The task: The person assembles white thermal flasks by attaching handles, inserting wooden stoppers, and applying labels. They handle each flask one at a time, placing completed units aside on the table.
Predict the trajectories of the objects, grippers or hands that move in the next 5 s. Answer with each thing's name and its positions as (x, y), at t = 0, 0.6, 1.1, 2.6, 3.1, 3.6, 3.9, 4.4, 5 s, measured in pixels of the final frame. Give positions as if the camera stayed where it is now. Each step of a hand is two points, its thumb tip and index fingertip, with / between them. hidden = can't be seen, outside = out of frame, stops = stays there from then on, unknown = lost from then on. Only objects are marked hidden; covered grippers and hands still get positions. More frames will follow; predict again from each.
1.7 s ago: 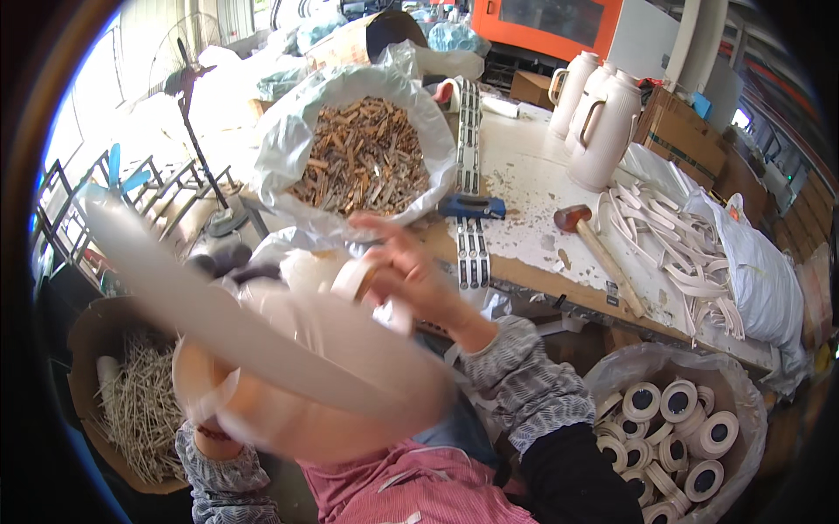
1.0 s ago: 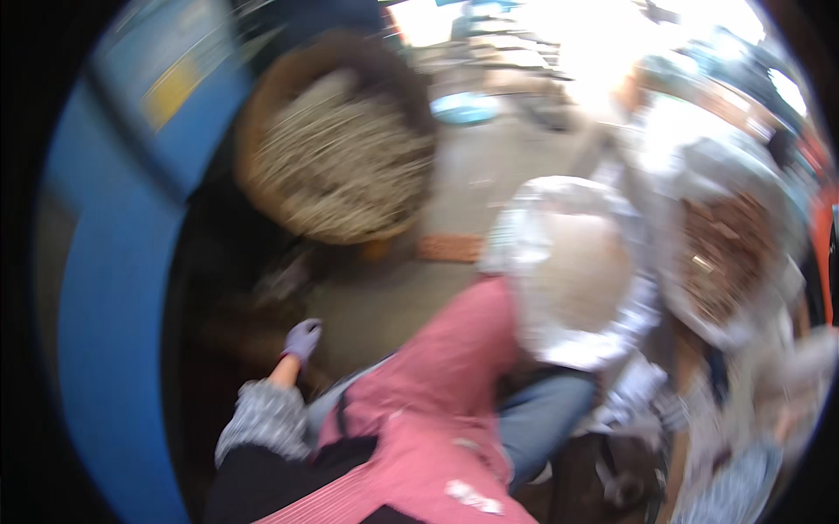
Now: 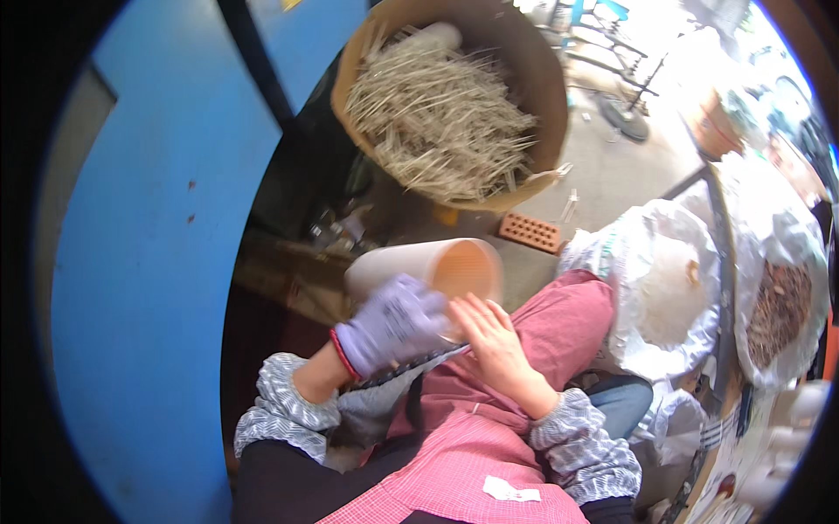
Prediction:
white thermal flask: (422, 282) (604, 345) (585, 303) (694, 351) (694, 354) (699, 362) (694, 369) (742, 377) (627, 361)
small dark label sticker: hidden hidden hidden hidden hidden hidden hidden (715, 416) (674, 387)
left hand: (445, 340)/(435, 327) (521, 177)/(543, 197) (480, 139)/(491, 142) (682, 409)/(731, 374) (675, 409)/(726, 383) (674, 415)/(722, 388) (667, 425)/(713, 403) (748, 289)/(742, 276) (640, 310)/(655, 267)
right hand: (456, 354)/(454, 310) (584, 441)/(596, 426) (581, 396)/(589, 382) (688, 395)/(692, 395) (682, 395)/(685, 397) (682, 398)/(684, 395) (674, 418)/(678, 406) (711, 415)/(719, 411) (698, 413)/(701, 415)

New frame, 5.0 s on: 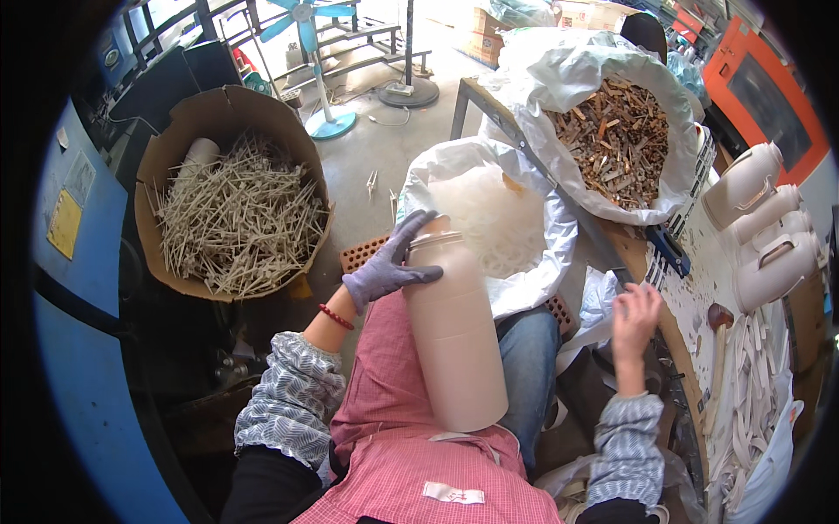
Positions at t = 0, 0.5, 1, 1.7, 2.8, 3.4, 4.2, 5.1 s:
white thermal flask: (454, 327) (449, 326) (451, 328) (435, 349) (459, 396) (450, 399) (469, 397) (458, 379)
small dark label sticker: (555, 303) (452, 317) (461, 313) (384, 332) hidden hidden hidden hidden
copper handle trim strip: hidden hidden hidden hidden (474, 299) (460, 336) hidden hidden
left hand: (439, 273)/(437, 221) (439, 290)/(446, 248) (444, 318)/(449, 244) (468, 251)/(472, 222) (462, 318)/(468, 298) (443, 350)/(453, 327) (460, 355)/(453, 345) (420, 409)/(437, 382)
right hand: (612, 301)/(617, 300) (470, 311)/(469, 314) (476, 311)/(476, 316) (444, 320)/(444, 307) (493, 305)/(493, 304) (481, 349)/(477, 336) (567, 203)/(567, 198) (557, 202)/(564, 200)

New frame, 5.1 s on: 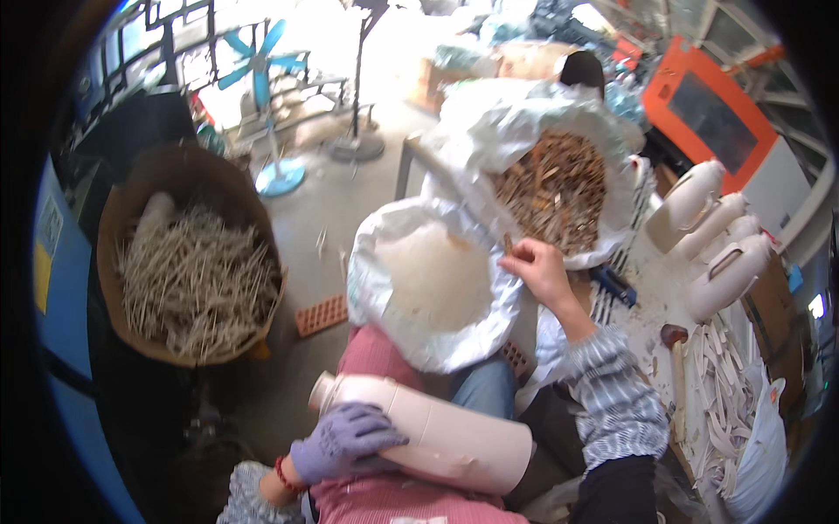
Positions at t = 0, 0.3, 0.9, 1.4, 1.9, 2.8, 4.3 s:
white thermal flask: (426, 432) (410, 436) (422, 441) (454, 446) (490, 444) (489, 395) (431, 416)
round white flask base cap: hidden hidden hidden hidden hidden (609, 416) (477, 418)
copper handle trim strip: (509, 245) (420, 450) (413, 458) (449, 415) (473, 385) (459, 322) hidden
left hand: (394, 462)/(407, 437) (392, 474)/(394, 442) (385, 470)/(403, 447) (344, 404)/(348, 378) (408, 356)/(415, 348) (372, 339)/(393, 352) (327, 383)/(332, 347)
right hand: (507, 259)/(515, 255) (435, 459)/(431, 446) (421, 470)/(416, 456) (446, 420)/(450, 402) (561, 439)/(564, 429) (602, 440)/(620, 416) (483, 368)/(470, 371)

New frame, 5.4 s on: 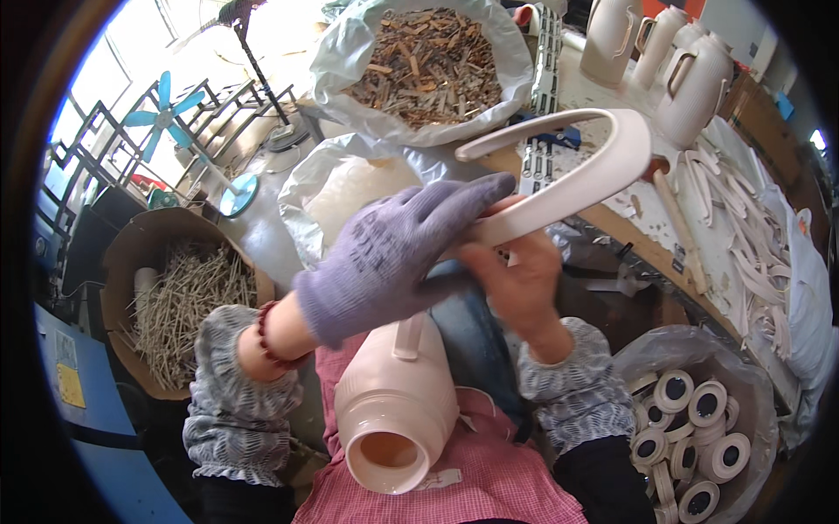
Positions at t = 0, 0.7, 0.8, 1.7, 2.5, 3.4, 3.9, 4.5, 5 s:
white thermal flask: (396, 400) (396, 400) (396, 400) (335, 371) (656, 81) (636, 63) (624, 53) stops
white thermal flask: hidden hidden hidden hidden hidden outside (359, 523) (394, 295) (403, 311)
white U-shaped carry handle: (613, 151) (461, 234) (431, 236) (285, 261) (701, 89) hidden hidden hidden hidden
small dark label sticker: hidden hidden hidden hidden hidden hidden hidden (540, 172) (547, 224)
left hand: (458, 278)/(490, 183) (381, 321)/(385, 310) (359, 329)/(363, 323) (265, 333)/(290, 341) (347, 344)/(361, 327) outside (343, 514)/(335, 514) (408, 402)/(408, 396) (373, 226)/(367, 215)
right hand: (467, 248)/(477, 224) (479, 351)/(462, 327) (460, 350)/(442, 325) (400, 303)/(377, 273) (683, 95)/(704, 85) (586, 169)/(585, 161) (573, 174)/(570, 164) (544, 176)/(546, 167) (534, 227)/(538, 221)

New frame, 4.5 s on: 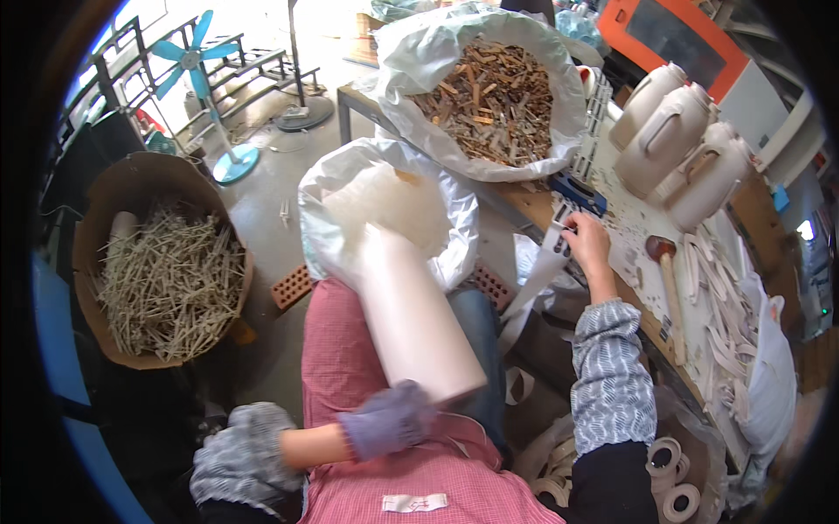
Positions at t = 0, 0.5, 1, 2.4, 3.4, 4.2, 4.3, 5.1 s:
white thermal flask: (413, 318) (404, 330) (372, 329) (310, 328) (171, 299) (398, 239) (399, 239) (396, 261)
small dark label sticker: (564, 229) (569, 281) (376, 329) hidden hidden hidden hidden hidden
translucent sealing ring: hidden hidden hidden hidden (420, 239) (506, 221) (496, 221) hidden
left hand: (411, 426)/(411, 420) (393, 240)/(385, 226) (345, 291)/(339, 232) (185, 288)/(186, 230) (156, 273)/(137, 257) (475, 267)/(478, 201) (477, 267)/(476, 193) (463, 308)/(486, 240)
right hand: (567, 234)/(571, 226) (556, 280)/(562, 276) (392, 322)/(394, 321) (386, 310)/(387, 291) (419, 253)/(421, 251) (502, 242)/(494, 217) (491, 246)/(485, 223) (460, 288)/(456, 286)

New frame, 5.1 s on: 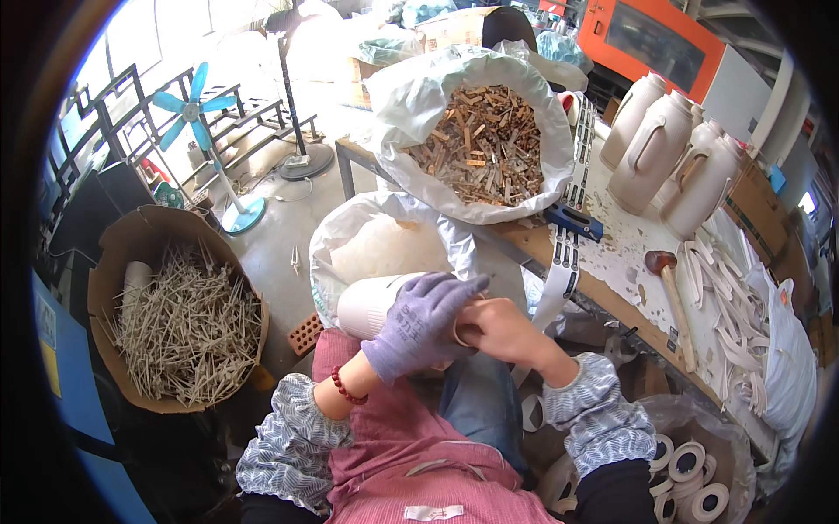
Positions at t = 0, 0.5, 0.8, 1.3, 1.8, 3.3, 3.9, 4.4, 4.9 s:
white thermal flask: (400, 309) (397, 368) (430, 416) (436, 419) (436, 426) (431, 428) (416, 411) (398, 419) (396, 417)
copper handle trim strip: hidden hidden hidden (472, 162) (430, 320) (424, 385) hidden hidden hidden
copper handle trim strip: hidden hidden hidden hidden hidden hidden hidden (399, 392) (393, 422)
left hand: (466, 346)/(480, 283) (266, 350)/(257, 322) (335, 415)/(331, 377) (404, 394)/(408, 364) (403, 370)/(396, 340) (399, 391)/(399, 380) (390, 446)/(397, 417) (382, 409)/(379, 384) (387, 457)/(372, 416)
right hand: (462, 328)/(458, 327) (480, 166)/(476, 161) (478, 166)/(476, 167) (472, 176)/(469, 173) (415, 331)/(411, 326) (444, 201)/(441, 198) (474, 172)/(471, 168) (398, 397)/(389, 387) (408, 432)/(399, 422)

